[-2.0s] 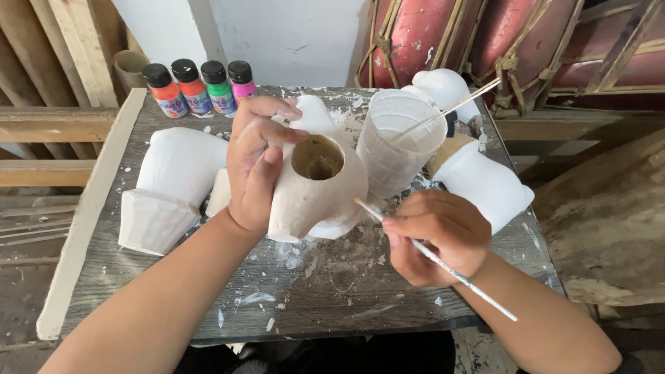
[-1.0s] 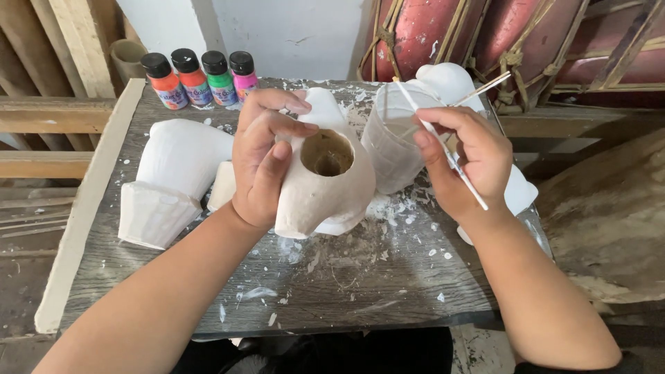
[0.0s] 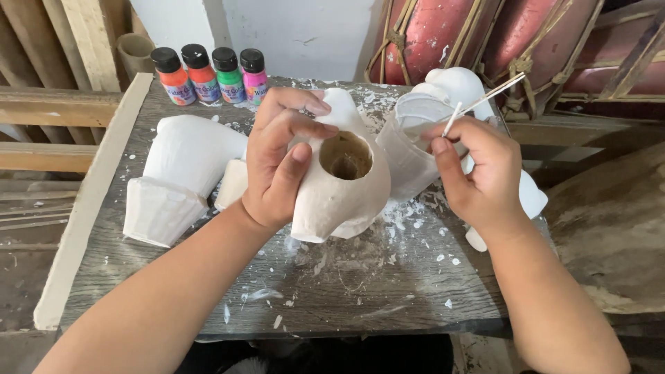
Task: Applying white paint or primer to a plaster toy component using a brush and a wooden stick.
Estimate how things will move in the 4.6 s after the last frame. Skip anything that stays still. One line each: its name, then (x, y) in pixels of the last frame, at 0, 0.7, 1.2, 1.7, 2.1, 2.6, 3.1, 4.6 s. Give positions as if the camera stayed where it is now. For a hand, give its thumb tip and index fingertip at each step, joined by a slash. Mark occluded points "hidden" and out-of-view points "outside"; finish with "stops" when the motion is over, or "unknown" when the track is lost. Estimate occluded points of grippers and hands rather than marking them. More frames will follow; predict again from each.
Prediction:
translucent plastic paint cup: (412, 145) (414, 148) (413, 149) (412, 152) (416, 153) (415, 156) (411, 158) (425, 153)
paint-coated wooden stick: (478, 103) (478, 103) (478, 103) (478, 103) (471, 109) (473, 119) (458, 115) (521, 120)
right hand: (435, 136)/(429, 146) (435, 144)/(419, 146) (441, 143)/(423, 144) (442, 139)/(424, 140) (439, 139)/(423, 142) (438, 142)/(423, 149) (446, 141)/(426, 153) (435, 135)/(409, 128)

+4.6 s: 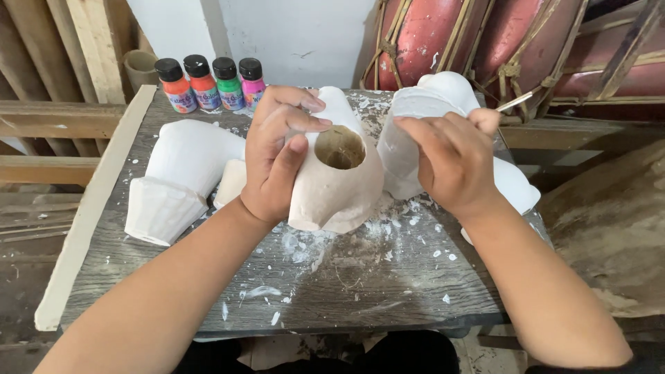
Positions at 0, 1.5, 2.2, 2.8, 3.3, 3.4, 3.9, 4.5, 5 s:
thin white paintbrush: hidden hidden (502, 123) (460, 170) (436, 224) (440, 233) (435, 237) (441, 250) (431, 251)
paint-coated wooden stick: (501, 108) (504, 112) (482, 119) stops
left hand: (297, 138)/(327, 130) (298, 137)/(326, 128) (287, 131)/(321, 127) (287, 128)/(317, 124) (288, 126)/(315, 124) (289, 126)/(316, 124) (291, 128)/(318, 125) stops
right hand: (422, 127)/(397, 122) (447, 120)/(441, 128) (602, 99)/(583, 99) (468, 175)/(461, 157) (400, 226)/(405, 224) (397, 235)/(405, 230) (396, 240)/(399, 233) (393, 250)/(398, 239) (387, 250)/(392, 243)

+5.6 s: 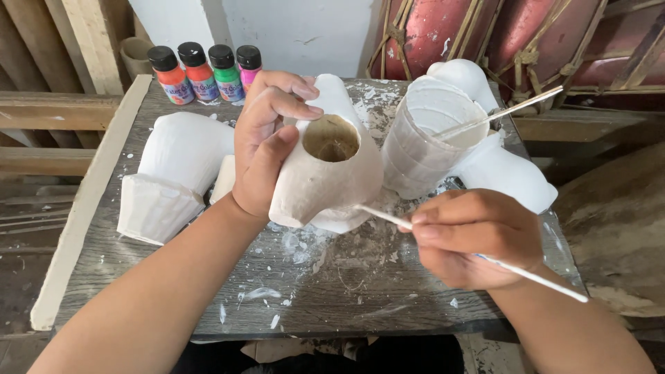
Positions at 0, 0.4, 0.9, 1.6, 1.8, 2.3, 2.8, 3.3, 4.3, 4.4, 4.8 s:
thin white paintbrush: (471, 251) (473, 254) (480, 242) (478, 256) (468, 273) (493, 214) (500, 220) (470, 251) (434, 276) (428, 279) (491, 235)
right hand: (416, 242)/(425, 236) (416, 240)/(428, 237) (433, 200)/(437, 204) (423, 214)/(433, 220) (418, 251)/(425, 246) (447, 183)/(424, 181) (435, 199)/(444, 201) (404, 230)/(411, 235) (383, 243)/(389, 250) (377, 257)/(381, 262) (418, 209)/(434, 213)

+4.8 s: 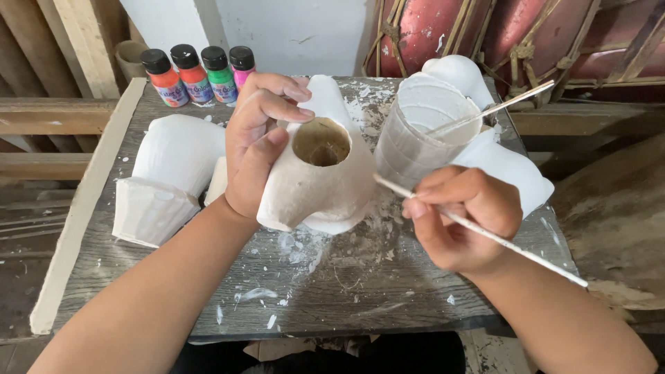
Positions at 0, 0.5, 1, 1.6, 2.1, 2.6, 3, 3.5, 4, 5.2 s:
thin white paintbrush: (480, 231) (444, 273) (443, 274) (454, 275) (458, 272) (477, 266) (450, 276) (468, 254) (426, 281) (500, 119)
right hand: (407, 206)/(424, 210) (387, 237)/(393, 251) (383, 236)/(388, 245) (392, 241)/(399, 254) (394, 235)/(401, 240) (414, 220)/(421, 229) (393, 236)/(390, 250) (406, 200)/(411, 213) (375, 246)/(381, 254) (468, 104)/(490, 85)

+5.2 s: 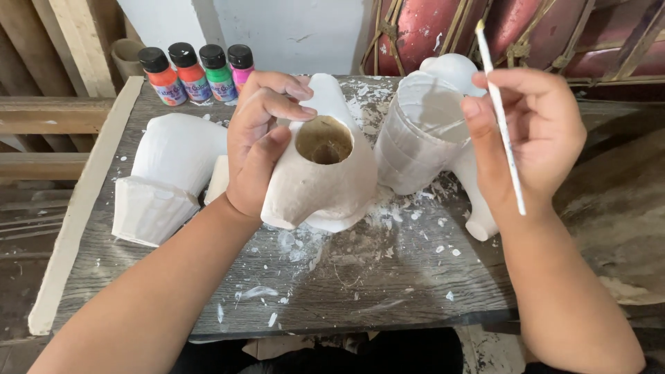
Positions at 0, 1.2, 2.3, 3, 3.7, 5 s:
white hollow plaster toy torso: (321, 167) (318, 169) (316, 170) (322, 169) (335, 176) (338, 175)
thin white paintbrush: (501, 117) (443, 123) stops
paint-coated wooden stick: (449, 128) (516, 107) (507, 91) (506, 95) (515, 106) (519, 100)
left hand: (280, 126)/(310, 122) (276, 127)/(309, 122) (277, 129)/(309, 122) (279, 130)/(314, 123) (265, 151)/(325, 128) (277, 152)/(335, 126)
right hand: (470, 102)/(491, 84) (433, 124)/(445, 116) (440, 118)/(448, 118) (440, 111)/(445, 120) (443, 109)/(448, 123) (445, 108)/(448, 112)

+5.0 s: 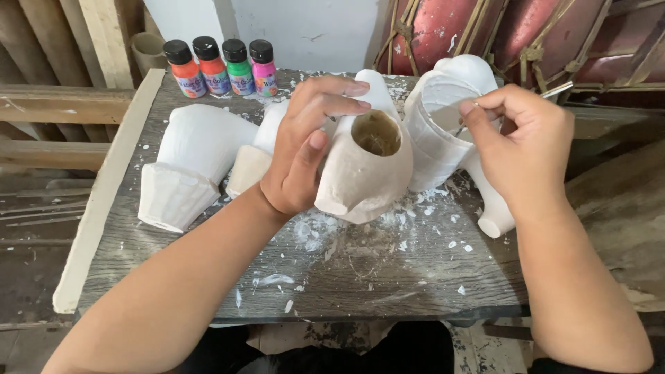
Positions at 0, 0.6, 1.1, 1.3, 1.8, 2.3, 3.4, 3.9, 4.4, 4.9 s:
white hollow plaster toy torso: (368, 161) (365, 160) (366, 162) (366, 163) (364, 163) (340, 149) (337, 142) stops
thin white paintbrush: (467, 118) (471, 114) (462, 121) (460, 122) (510, 104) (550, 103) (487, 183) (489, 194) (475, 184) (472, 205)
paint-coated wooden stick: (540, 97) (539, 86) (527, 94) (529, 97) (506, 99) stops
left hand: (314, 135)/(364, 116) (312, 135)/(363, 115) (317, 137)/(365, 116) (317, 136)/(363, 118) (315, 137)/(362, 116) (281, 97)/(333, 101) (290, 96)/(320, 94) (295, 96)/(321, 98) (294, 91)/(317, 92) (292, 92)/(320, 93)
right hand: (465, 104)/(468, 108) (473, 94)/(479, 99) (457, 109)/(461, 115) (456, 112)/(460, 118) (557, 68)/(525, 95) (623, 69)/(595, 73) (446, 172)/(445, 170) (434, 167)/(439, 162) (433, 155)/(430, 147) (424, 170)/(420, 177)

